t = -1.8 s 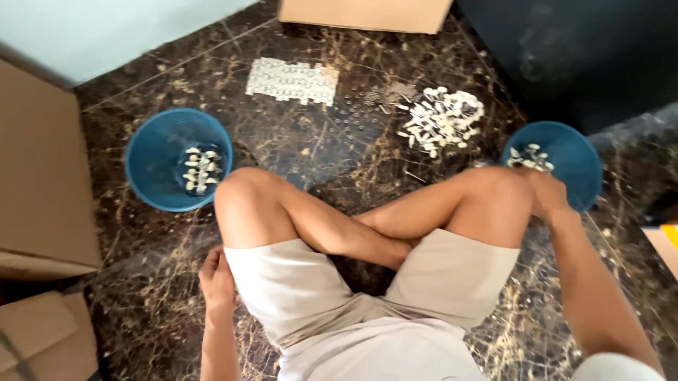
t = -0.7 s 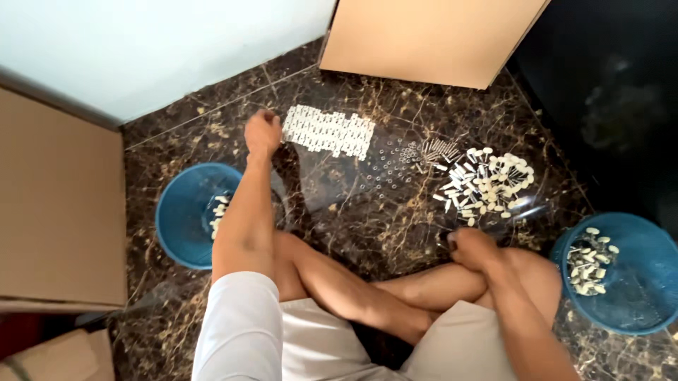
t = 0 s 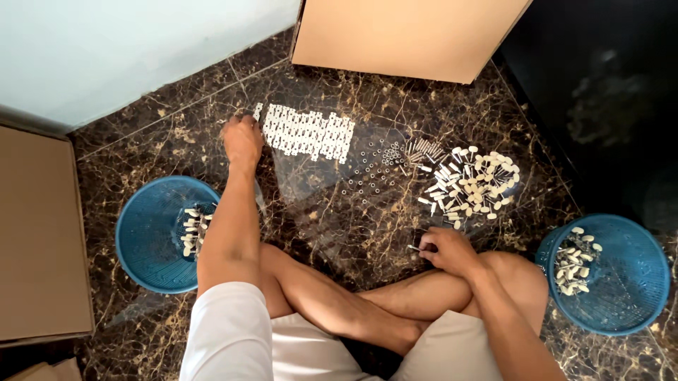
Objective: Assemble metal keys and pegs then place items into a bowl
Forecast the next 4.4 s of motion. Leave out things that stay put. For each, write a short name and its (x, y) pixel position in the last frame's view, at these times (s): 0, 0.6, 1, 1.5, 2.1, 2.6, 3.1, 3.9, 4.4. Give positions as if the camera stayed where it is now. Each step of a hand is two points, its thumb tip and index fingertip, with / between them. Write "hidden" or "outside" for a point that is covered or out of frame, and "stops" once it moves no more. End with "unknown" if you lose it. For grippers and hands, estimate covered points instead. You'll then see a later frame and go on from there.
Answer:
perforated metal tuner plate: (256, 114) (392, 151) (407, 193) (437, 212) (436, 212) (438, 213) (441, 216) (434, 256) (415, 281)
thin metal screwdriver: (420, 249) (452, 277) (473, 266) stops
left hand: (257, 124)/(252, 123) (384, 153)/(393, 142) (402, 184)/(417, 187) (435, 210)/(439, 212) (432, 213)/(433, 213) (436, 214)/(441, 211) (439, 218)/(445, 212) (428, 256)/(435, 256) (414, 270)/(428, 265)
right hand: (419, 256)/(422, 251) (452, 284)/(458, 277) (469, 269)/(477, 264) (531, 235)/(532, 233) (509, 245)/(516, 242) (498, 241)/(502, 237) (503, 238)/(508, 232) (447, 282)/(441, 281) (467, 296)/(468, 292)

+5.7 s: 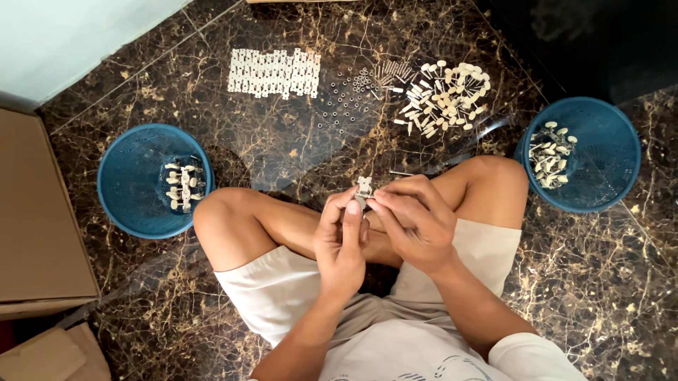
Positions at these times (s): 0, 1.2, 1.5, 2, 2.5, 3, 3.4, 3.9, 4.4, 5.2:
perforated metal tuner plate: (363, 195) (366, 195) (365, 195) (366, 194) (374, 192) (373, 192) (373, 195) (376, 190) (365, 195) (386, 212)
cream-knobbed tuning key: (370, 197) (371, 195) (371, 195) (373, 194) (382, 196) (382, 196) (382, 202) (384, 196) (397, 198) (407, 202)
left hand: (350, 207)/(361, 189) (354, 204)/(364, 192) (352, 205)/(364, 193) (355, 205)/(366, 193) (361, 202)/(375, 194) (360, 200)/(376, 196) (364, 202)/(376, 202) (365, 197)/(372, 186) (360, 190)/(363, 186) (181, 160)/(176, 169)
right hand: (373, 199)/(375, 195) (374, 196)/(380, 194) (373, 196)/(379, 197) (373, 196)/(381, 195) (376, 193)/(383, 168) (372, 191)/(375, 175) (373, 198)/(376, 182) (377, 197)/(378, 179) (392, 196)/(385, 184) (386, 203)/(383, 208)

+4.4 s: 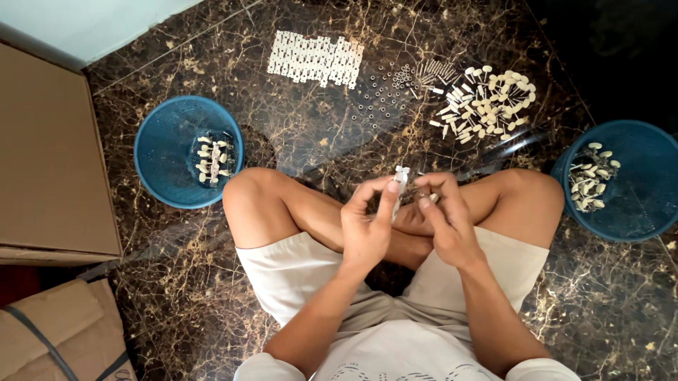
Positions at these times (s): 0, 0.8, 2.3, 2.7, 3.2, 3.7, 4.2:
perforated metal tuner plate: (398, 190) (415, 211) (431, 209) (431, 209) (429, 208) (432, 197) (419, 193)
cream-knobbed tuning key: (430, 198) (438, 203) (452, 208) (452, 207) (453, 207) (462, 216) (444, 211)
assembled three-key tuner: (208, 160) (211, 157) (269, 156) (269, 153) (193, 111) (211, 154) (216, 160)
left hand: (394, 185)/(398, 181) (212, 134)/(206, 142) (239, 144)/(251, 136) (242, 142)/(250, 134) (165, 106)/(170, 100) (205, 139)/(201, 142) (411, 192)/(410, 167)
right hand: (426, 195)/(419, 182) (416, 201)/(413, 206) (436, 203)/(432, 203) (438, 202)/(434, 202) (435, 200)/(432, 199) (435, 198)/(436, 206) (422, 196)/(427, 203)

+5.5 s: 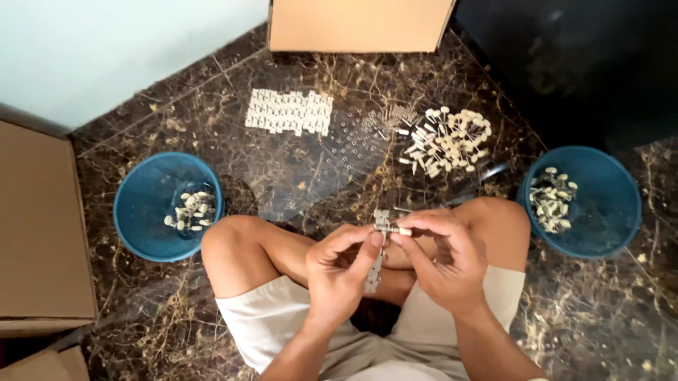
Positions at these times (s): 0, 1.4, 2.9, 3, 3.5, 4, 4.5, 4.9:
perforated metal tuner plate: (377, 250) (382, 228) (384, 256) (382, 256) (382, 254) (377, 246) (369, 237) (330, 214)
cream-knobbed tuning key: (397, 230) (389, 224) (403, 234) (401, 235) (399, 230) (394, 222) (386, 213) (336, 197)
left hand: (378, 238)/(383, 236) (379, 237)/(378, 208) (380, 239)/(387, 216) (379, 238)/(386, 217) (379, 236)/(385, 214) (377, 231)/(383, 209) (366, 220)/(367, 206) (327, 201)/(326, 194)
right hand: (397, 240)/(412, 224) (396, 231)/(394, 215) (401, 243)/(398, 213) (400, 245)/(398, 215) (400, 236)/(394, 208) (397, 235)/(392, 207) (422, 210)/(417, 179) (437, 180)/(436, 176)

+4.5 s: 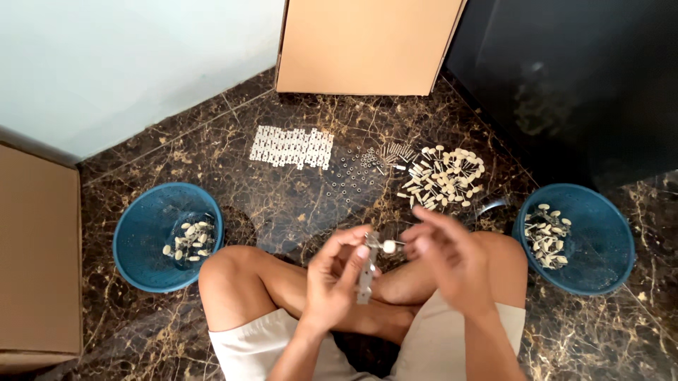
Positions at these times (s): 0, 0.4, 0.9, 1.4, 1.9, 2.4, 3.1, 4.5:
perforated metal tuner plate: (368, 269) (329, 247) (334, 240) (337, 240) (336, 232) (350, 245) (380, 262) (381, 264)
cream-knobbed tuning key: (385, 246) (335, 230) (343, 225) (347, 224) (347, 217) (359, 223) (398, 243) (397, 246)
cream-knobbed tuning key: hidden hidden hidden hidden hidden (402, 213) hidden (385, 248)
left hand: (365, 252)/(366, 238) (326, 234)/(326, 228) (334, 229)/(335, 228) (338, 229)/(340, 231) (339, 231)/(337, 226) (350, 248)/(350, 233) (380, 270)/(376, 254) (378, 260)/(372, 238)
right hand: (419, 243)/(414, 212) (434, 215)/(433, 212) (417, 214)/(416, 205) (419, 213)/(416, 204) (415, 204)/(419, 202) (405, 206)/(404, 200) (391, 244)/(392, 236) (384, 255)/(379, 242)

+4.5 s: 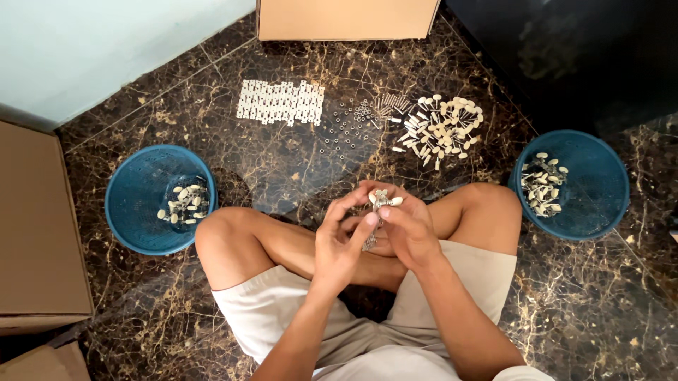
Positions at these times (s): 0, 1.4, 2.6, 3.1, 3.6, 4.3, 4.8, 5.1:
perforated metal tuner plate: (374, 219) (312, 199) (317, 201) (378, 229) (379, 247) (384, 256) stops
cream-knobbed tuning key: (390, 201) (321, 179) (329, 180) (365, 218) (370, 222) (375, 228) stops
cream-knobbed tuning key: (377, 203) hidden hidden (392, 218) stops
left hand: (371, 216)/(364, 193) (309, 186)/(312, 182) (311, 193)/(317, 180) (365, 246)/(355, 211) (371, 251)/(364, 217) (377, 256)/(371, 226) stops
right hand: (376, 211)/(371, 197) (367, 174)/(368, 167) (352, 170)/(356, 160) (380, 237)/(390, 225) (384, 238)/(389, 221) (385, 243)/(387, 231) (387, 239)/(392, 229) (383, 235)/(391, 228)

